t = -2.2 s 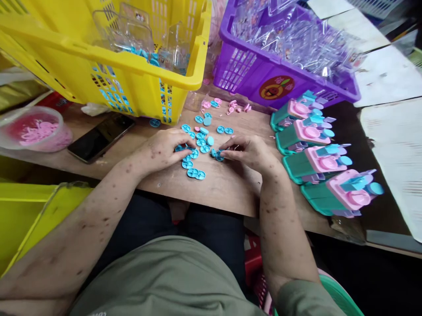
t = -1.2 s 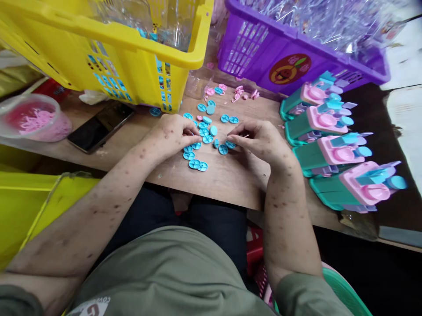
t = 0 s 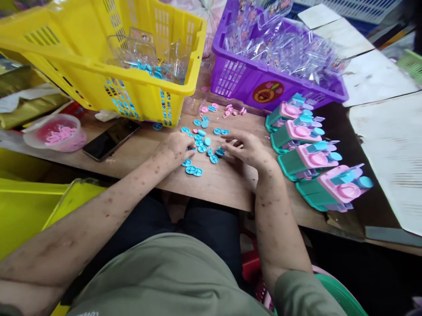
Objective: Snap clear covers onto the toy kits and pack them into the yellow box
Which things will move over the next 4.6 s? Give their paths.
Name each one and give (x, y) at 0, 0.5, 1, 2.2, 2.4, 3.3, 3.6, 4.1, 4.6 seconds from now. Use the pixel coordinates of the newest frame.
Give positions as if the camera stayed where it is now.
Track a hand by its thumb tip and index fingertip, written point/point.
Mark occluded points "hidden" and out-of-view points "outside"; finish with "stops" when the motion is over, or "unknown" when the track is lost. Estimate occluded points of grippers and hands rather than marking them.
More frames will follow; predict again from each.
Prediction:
handful of blue plastic wheels: (216, 154) (215, 154) (216, 154) (218, 156) (218, 156) (216, 163) (224, 163) (284, 217) outside
left hand: (192, 152)/(193, 151) (197, 149)/(194, 151) (199, 146)/(207, 146) (195, 150)/(199, 148) (195, 151)/(200, 149) (154, 134)/(157, 137) (170, 137)/(172, 140) stops
right hand: (218, 146)/(219, 142) (212, 153)/(209, 150) (220, 150)/(215, 147) (213, 156)/(214, 155) (212, 157)/(215, 157) (206, 165)/(205, 161) (215, 161)/(214, 160) (265, 204)/(264, 200) outside

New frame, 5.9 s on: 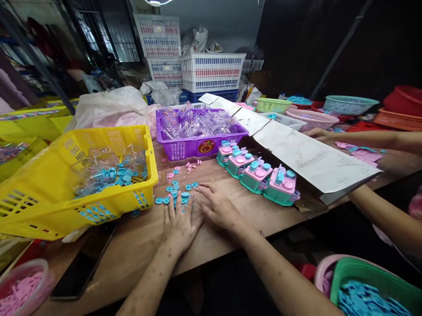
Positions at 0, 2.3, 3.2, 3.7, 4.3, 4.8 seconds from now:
teal and pink toy kit: (282, 187) (204, 207) (200, 207) stops
clear plastic cover: hidden hidden hidden (168, 133) (183, 211) (180, 219)
left hand: (199, 216)/(191, 196) (206, 238)/(181, 198) (207, 235)/(180, 198) (207, 235)/(180, 199) (205, 234)/(178, 197) (204, 232)/(182, 201)
right hand: (202, 201)/(193, 188) (171, 136)/(174, 133) unknown

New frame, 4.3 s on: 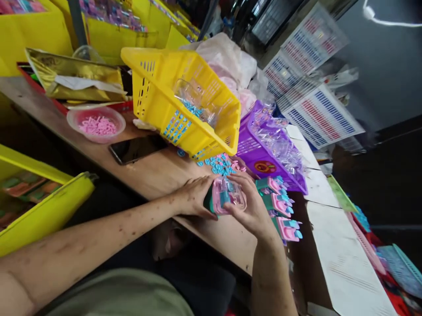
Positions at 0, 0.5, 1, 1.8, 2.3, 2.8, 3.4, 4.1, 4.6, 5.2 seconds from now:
teal and pink toy kit: (220, 196) (218, 197) (218, 198) (218, 199) (194, 183) (182, 172) stops
teal and pink toy kit: (286, 229) (286, 229) (286, 229) (286, 229) (281, 231) (243, 230) (231, 217) stops
clear plastic cover: (232, 194) (227, 196) (226, 195) (226, 196) (199, 176) (189, 164) stops
clear plastic cover: hidden hidden hidden hidden hidden hidden hidden (264, 133) (275, 213) (273, 232)
left hand: (216, 220)/(222, 176) (215, 218)/(220, 181) (217, 220)/(218, 185) (217, 220)/(219, 184) (189, 196)/(192, 164) (219, 250)/(231, 200) (224, 249)/(236, 197) (226, 248)/(235, 197) (223, 242)/(235, 198) (223, 241)/(235, 196)
right hand: (219, 202)/(224, 179) (222, 190)/(221, 172) (221, 193)/(218, 175) (222, 191)/(221, 174) (267, 209)/(274, 201) (247, 252)/(268, 215) (248, 130)/(251, 120) (254, 128)/(260, 130) (288, 201)/(275, 206) (276, 227)/(272, 210)

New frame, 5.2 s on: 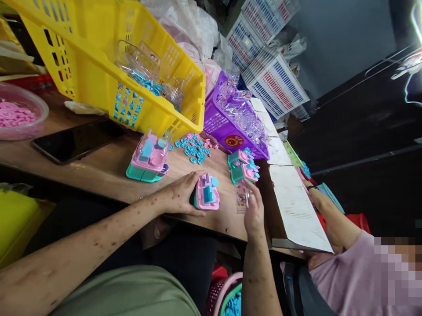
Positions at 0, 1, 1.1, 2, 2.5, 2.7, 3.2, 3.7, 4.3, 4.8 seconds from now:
teal and pink toy kit: (206, 192) (206, 193) (206, 192) (205, 192) (206, 193) (206, 193) (207, 194) (205, 194) (174, 164) (174, 164)
teal and pink toy kit: (244, 173) (244, 173) (244, 173) (244, 173) (244, 173) (244, 173) (244, 173) (244, 173) (245, 172) (217, 193)
clear plastic cover: (245, 197) (231, 182) (236, 171) (211, 186) (210, 187) (210, 186) (210, 189) (213, 189) (178, 156) (178, 156)
left hand: (203, 216)/(209, 173) (204, 217)/(206, 176) (204, 217)/(204, 180) (203, 214)/(203, 182) (202, 212)/(203, 180) (203, 213)/(203, 180) (203, 215)/(203, 181) (196, 213)/(200, 175) (156, 183)/(167, 163) (211, 218)/(217, 174)
right hand: (246, 192)/(242, 179) (223, 181)/(228, 170) (228, 175)/(234, 160) (207, 182)/(199, 165) (203, 186)/(195, 170) (204, 185)/(195, 171) (206, 182)/(199, 171) (217, 180)/(222, 167) (241, 159)/(258, 154) (245, 185)/(242, 162)

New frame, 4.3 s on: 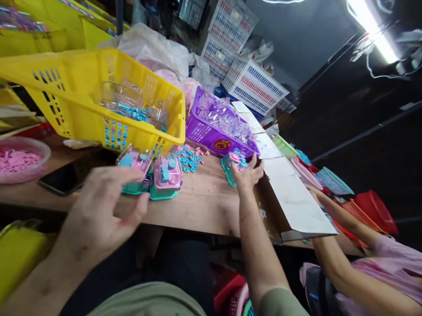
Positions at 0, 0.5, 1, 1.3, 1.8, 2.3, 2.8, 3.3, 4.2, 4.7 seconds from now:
teal and pink toy kit: (236, 172) (214, 197) (215, 199) (212, 199) (211, 198) (211, 197) (211, 195) (211, 195) stops
clear plastic cover: hidden hidden (236, 121) (241, 124) (241, 125) (226, 186) (217, 185) (216, 188) (216, 189) (218, 193)
left hand: (147, 194)/(152, 176) (211, 222)/(210, 179) (212, 224)/(211, 181) (210, 222)/(209, 181) (211, 220)/(209, 181) (209, 216)/(208, 179) stops
right hand: (230, 160)/(246, 152) (236, 183)/(230, 163) (229, 122)/(240, 115) (238, 117)/(241, 113) (249, 102)/(237, 116) (227, 174)/(222, 169) (217, 177)/(210, 171) (205, 182)/(200, 172) (202, 184)/(200, 177) (218, 181)/(215, 170)

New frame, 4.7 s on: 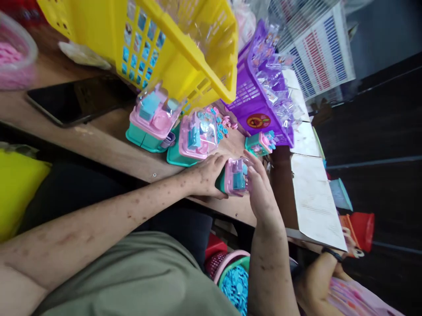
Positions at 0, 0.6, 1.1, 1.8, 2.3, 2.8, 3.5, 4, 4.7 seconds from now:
teal and pink toy kit: (233, 176) (222, 158) stops
teal and pink toy kit: (260, 144) (258, 140) (246, 175) (236, 191) (242, 193) (246, 195) (246, 192) (242, 190) (243, 193)
clear plastic cover: (240, 176) (231, 149) stops
left hand: (225, 196)/(234, 159) (228, 195)/(248, 189) (230, 213)/(258, 192) (220, 205)/(244, 186) (223, 209)/(249, 190) (222, 210)/(250, 191) (236, 209)/(246, 174) (237, 209)/(249, 177) (236, 209)/(247, 180)
right hand: (250, 164)/(246, 149) (260, 134)/(262, 130) (264, 191)/(268, 179) (271, 91)/(269, 91) unknown

